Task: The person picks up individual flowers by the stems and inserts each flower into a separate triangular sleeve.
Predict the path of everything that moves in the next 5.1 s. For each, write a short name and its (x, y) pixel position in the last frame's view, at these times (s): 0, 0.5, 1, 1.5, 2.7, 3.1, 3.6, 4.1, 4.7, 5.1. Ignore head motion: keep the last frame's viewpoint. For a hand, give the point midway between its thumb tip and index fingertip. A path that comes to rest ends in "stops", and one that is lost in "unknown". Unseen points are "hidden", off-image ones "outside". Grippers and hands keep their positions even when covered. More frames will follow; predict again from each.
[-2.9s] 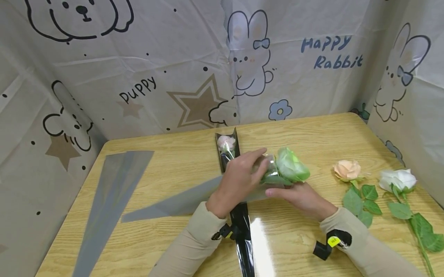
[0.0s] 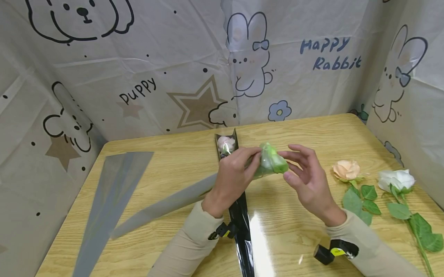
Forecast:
green rose: (272, 160) (268, 165) (265, 172) (266, 184) (273, 175) (283, 168) (281, 167) (238, 127) (191, 115) (196, 137)
gray triangular plastic sleeve: (194, 193) (194, 194) (199, 183) (204, 188) (205, 193) (247, 174) (250, 188) (213, 185) (205, 176) (210, 190)
left hand: (255, 152) (255, 153) (258, 155) (265, 161) (258, 160) (252, 170) (249, 175) (217, 144) (188, 134) (192, 151)
right hand: (280, 159) (274, 164) (269, 168) (266, 177) (282, 163) (294, 154) (300, 144) (312, 137) (311, 137) (306, 140)

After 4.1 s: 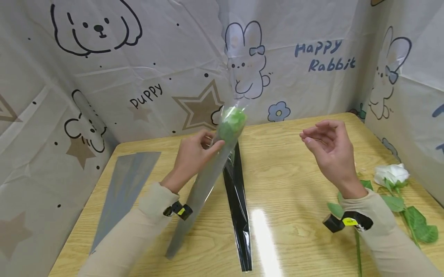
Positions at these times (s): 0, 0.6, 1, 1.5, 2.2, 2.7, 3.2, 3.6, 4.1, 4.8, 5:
green rose: (232, 124) (191, 115) (198, 136) (208, 140) stops
gray triangular plastic sleeve: (209, 175) (203, 167) (209, 181) (215, 184) (211, 188) stops
gray triangular plastic sleeve: (128, 196) (128, 196) (128, 196) (128, 196) (128, 196) (128, 196) (128, 196) (143, 169) (143, 161) (136, 146) (137, 143)
left hand: (216, 142) (191, 134) (195, 150) (202, 155) (186, 150) (159, 153) (143, 157) (143, 163) (141, 161) (134, 150) (137, 148)
right hand: (302, 132) (301, 133) (298, 136) (295, 138) (287, 146) (274, 158) (275, 161) (273, 164) stops

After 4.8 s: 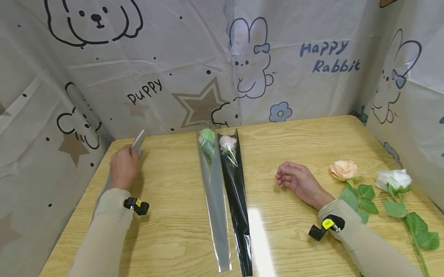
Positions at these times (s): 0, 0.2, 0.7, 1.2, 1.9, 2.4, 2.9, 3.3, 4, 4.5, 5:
gray triangular plastic sleeve: (136, 146) (137, 144) (153, 137) (196, 135) (233, 160) (198, 198) (202, 200) (205, 198) stops
left hand: (131, 148) (134, 145) (148, 142) (185, 134) (230, 156) (248, 174) (256, 180) (264, 173) (265, 171) stops

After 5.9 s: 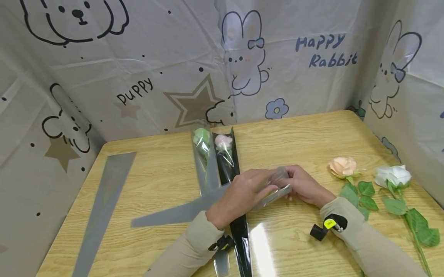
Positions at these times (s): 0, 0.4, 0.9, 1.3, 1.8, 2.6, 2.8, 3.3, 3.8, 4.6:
peach rose with leafy stem: (353, 189) (353, 189) (353, 189) (353, 189) (353, 189) (353, 189) (354, 191) (346, 188) (342, 184) (337, 161)
left hand: (271, 178) (268, 176) (264, 172) (260, 168) (258, 166) (256, 166) stops
right hand: (266, 180) (266, 177) (275, 166) (289, 158) (315, 160) (340, 181) (338, 182) (328, 175) (327, 168) (327, 139)

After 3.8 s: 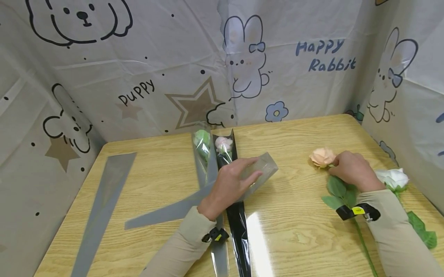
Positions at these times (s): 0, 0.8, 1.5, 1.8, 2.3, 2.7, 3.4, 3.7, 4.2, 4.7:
peach rose with leafy stem: (341, 185) (336, 163) (352, 140) (364, 135) (368, 133) (355, 135) (314, 147) (303, 151) (295, 154) (292, 155)
right hand: (326, 170) (326, 141) (355, 118) (374, 113) (386, 111) (368, 114) (325, 130) (312, 135) (301, 141) (298, 143)

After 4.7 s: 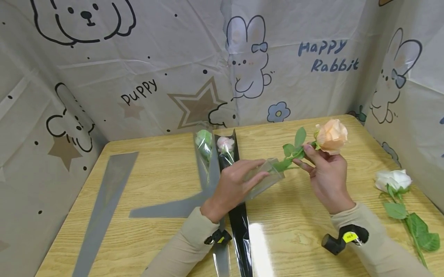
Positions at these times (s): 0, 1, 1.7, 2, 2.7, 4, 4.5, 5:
peach rose with leafy stem: (296, 155) (279, 165) (287, 162) (288, 163) (284, 166) hidden (279, 170) (276, 168)
left hand: (260, 168) (261, 170) (259, 165) (259, 165) (261, 167) (265, 171) (261, 167) (253, 161)
right hand: (300, 143) (278, 156) (289, 154) (291, 156) (279, 163) unknown

